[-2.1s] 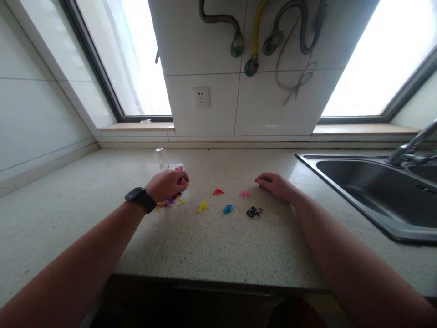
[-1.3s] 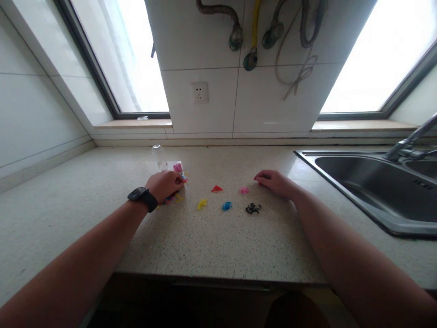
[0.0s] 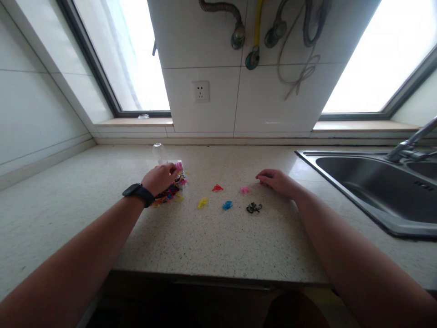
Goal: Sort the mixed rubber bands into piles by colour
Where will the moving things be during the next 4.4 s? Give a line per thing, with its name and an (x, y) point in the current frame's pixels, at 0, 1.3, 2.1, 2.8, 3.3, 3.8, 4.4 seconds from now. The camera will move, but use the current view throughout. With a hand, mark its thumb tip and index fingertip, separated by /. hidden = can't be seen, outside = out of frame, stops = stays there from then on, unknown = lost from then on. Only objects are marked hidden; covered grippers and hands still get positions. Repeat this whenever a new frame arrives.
red rubber band: (176, 171) (214, 187) hidden hidden hidden hidden hidden
left hand: (178, 172)/(176, 174) (214, 188)/(215, 187) (208, 188)/(213, 186) (239, 252)/(238, 253) (237, 252)/(236, 252) (237, 255)/(238, 252) (238, 259)/(239, 252)
right hand: (258, 177)/(256, 180) (256, 179)/(255, 182) (256, 180)/(255, 182) (256, 180)/(255, 182) (256, 180)/(254, 182) (249, 177)/(247, 177) (185, 196)/(186, 196)

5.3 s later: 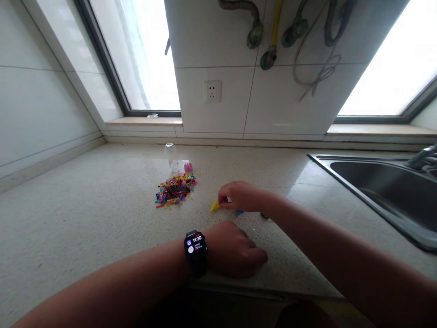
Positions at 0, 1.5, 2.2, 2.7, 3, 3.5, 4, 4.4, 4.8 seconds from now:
pink rubber band: hidden hidden (194, 175) (206, 179) (234, 188) (256, 190) hidden hidden hidden
left hand: (255, 268)/(254, 260) (196, 180)/(198, 178) (195, 175)/(194, 176) (203, 177)/(201, 178) (236, 188)/(233, 188) (256, 188)/(254, 188) (249, 186)/(247, 186) (216, 185)/(217, 186) (191, 179)/(191, 179)
right hand: (224, 206)/(222, 205) (266, 184)/(265, 187) (266, 184)/(265, 187) (266, 184)/(265, 187) (265, 185)/(264, 187) (265, 184)/(263, 187) (263, 188)/(261, 189) (259, 191)/(258, 189) (258, 190)/(258, 189)

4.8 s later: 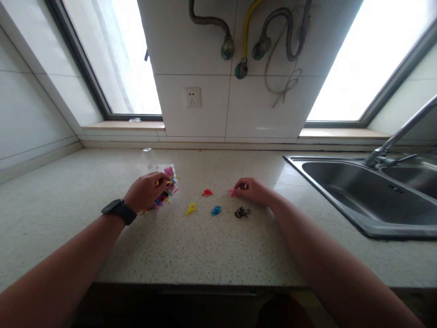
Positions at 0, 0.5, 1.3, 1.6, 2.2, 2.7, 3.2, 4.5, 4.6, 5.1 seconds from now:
black rubber band: hidden hidden hidden hidden hidden (148, 184) (167, 181) hidden hidden hidden
left hand: (168, 182)/(169, 182) (165, 181)/(167, 181) (153, 183)/(153, 183) (149, 189)/(152, 188) (149, 187)/(149, 187) (148, 182)/(146, 184) (167, 183)/(164, 183) (232, 235)/(244, 223) (235, 263)/(247, 247) (233, 297)/(250, 264)

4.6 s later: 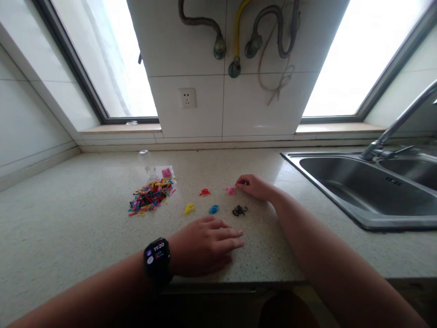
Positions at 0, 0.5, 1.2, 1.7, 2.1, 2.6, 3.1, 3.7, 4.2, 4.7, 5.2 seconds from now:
pink rubber band: (173, 191) (173, 191) (173, 191) (180, 189) (226, 177) (233, 189) hidden hidden hidden hidden hidden
yellow rubber band: hidden hidden hidden hidden hidden hidden hidden hidden hidden (163, 182) (176, 183)
left hand: (232, 260)/(244, 244) (230, 293)/(247, 261) (229, 293)/(244, 261) (227, 291)/(243, 260) (227, 291)/(245, 261) (227, 291)/(246, 260) (227, 291)/(245, 262) (190, 195)/(196, 190) (164, 182)/(164, 182) (164, 181)/(163, 183) (174, 183)/(174, 184)
right hand: (238, 186)/(236, 187) (237, 186)/(236, 187) (185, 187)/(183, 185) (182, 187)/(183, 187) (226, 179)/(228, 180) (235, 188)/(236, 189) (241, 182)/(239, 183) stops

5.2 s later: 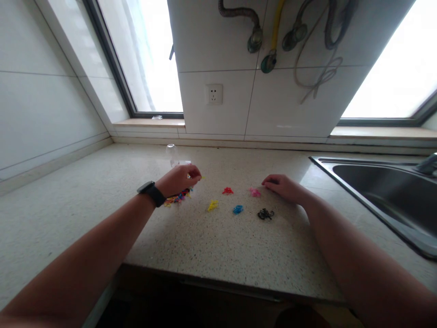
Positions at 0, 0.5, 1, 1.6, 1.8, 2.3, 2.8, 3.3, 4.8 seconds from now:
yellow rubber band: (201, 179) (214, 202) hidden hidden hidden hidden hidden hidden hidden
left hand: (200, 179)/(199, 180) (214, 201)/(213, 202) (211, 189)/(211, 191) (164, 167)/(167, 171) (165, 168)/(167, 173) (168, 168)/(170, 173) stops
right hand: (265, 185)/(263, 186) (265, 185)/(263, 186) (265, 185)/(262, 186) (264, 185)/(262, 187) (262, 184)/(259, 184) (197, 196)/(195, 197) (180, 197)/(182, 196) (180, 199)/(180, 196) (184, 198)/(185, 196)

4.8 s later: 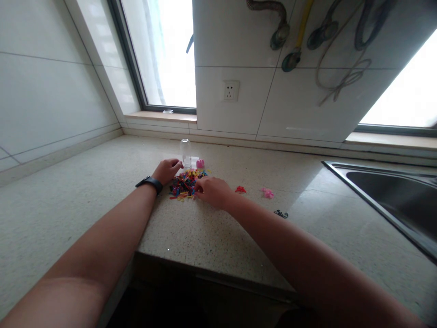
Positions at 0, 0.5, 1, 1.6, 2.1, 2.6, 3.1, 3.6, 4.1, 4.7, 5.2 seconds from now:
blue rubber band: hidden (195, 190) (236, 179) (255, 208) hidden hidden hidden hidden hidden hidden hidden
red rubber band: hidden hidden hidden hidden hidden hidden hidden hidden (201, 187) (207, 181) (234, 186)
left hand: (182, 163)/(183, 169) (182, 163)/(183, 168) (182, 164)/(183, 169) (182, 166)/(181, 170) (182, 166)/(181, 170) (197, 172)/(193, 174) (195, 188)/(192, 188) (196, 188)/(195, 187) (200, 188)/(198, 188) (207, 183)/(201, 184) (232, 187)/(234, 185)
right hand: (197, 193)/(198, 192) (196, 191)/(195, 189) (238, 181)/(238, 181) (259, 208)/(256, 208) (267, 196)/(261, 196) (280, 186)/(276, 186) (280, 187)/(276, 188) (280, 189)/(276, 189) (279, 190)/(275, 191) stops

